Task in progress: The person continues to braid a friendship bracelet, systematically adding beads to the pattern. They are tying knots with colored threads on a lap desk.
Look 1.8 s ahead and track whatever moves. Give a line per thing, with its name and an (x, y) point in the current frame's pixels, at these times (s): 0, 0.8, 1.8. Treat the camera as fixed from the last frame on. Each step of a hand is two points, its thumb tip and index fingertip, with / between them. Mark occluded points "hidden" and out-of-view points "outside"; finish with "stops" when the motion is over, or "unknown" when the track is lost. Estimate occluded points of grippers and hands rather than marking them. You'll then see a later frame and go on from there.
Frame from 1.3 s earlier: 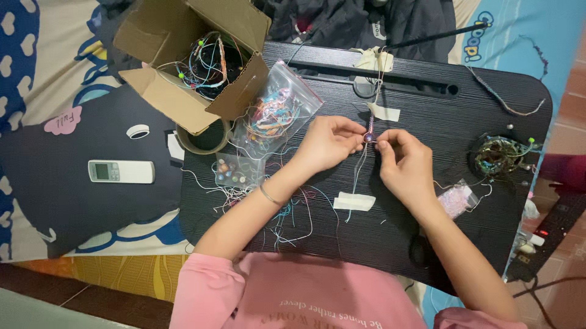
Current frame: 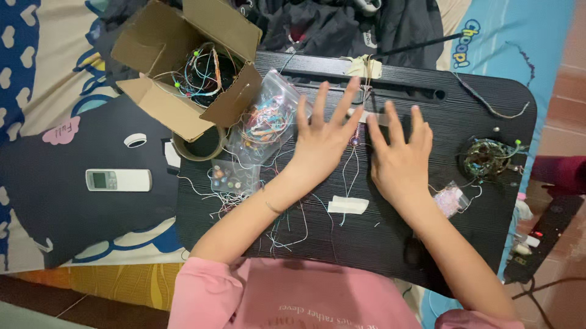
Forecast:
left hand: (339, 124)/(360, 108) (318, 209)/(326, 192) (343, 206)/(356, 187)
right hand: (380, 148)/(372, 119) (338, 224)/(348, 218) (344, 226)/(352, 235)

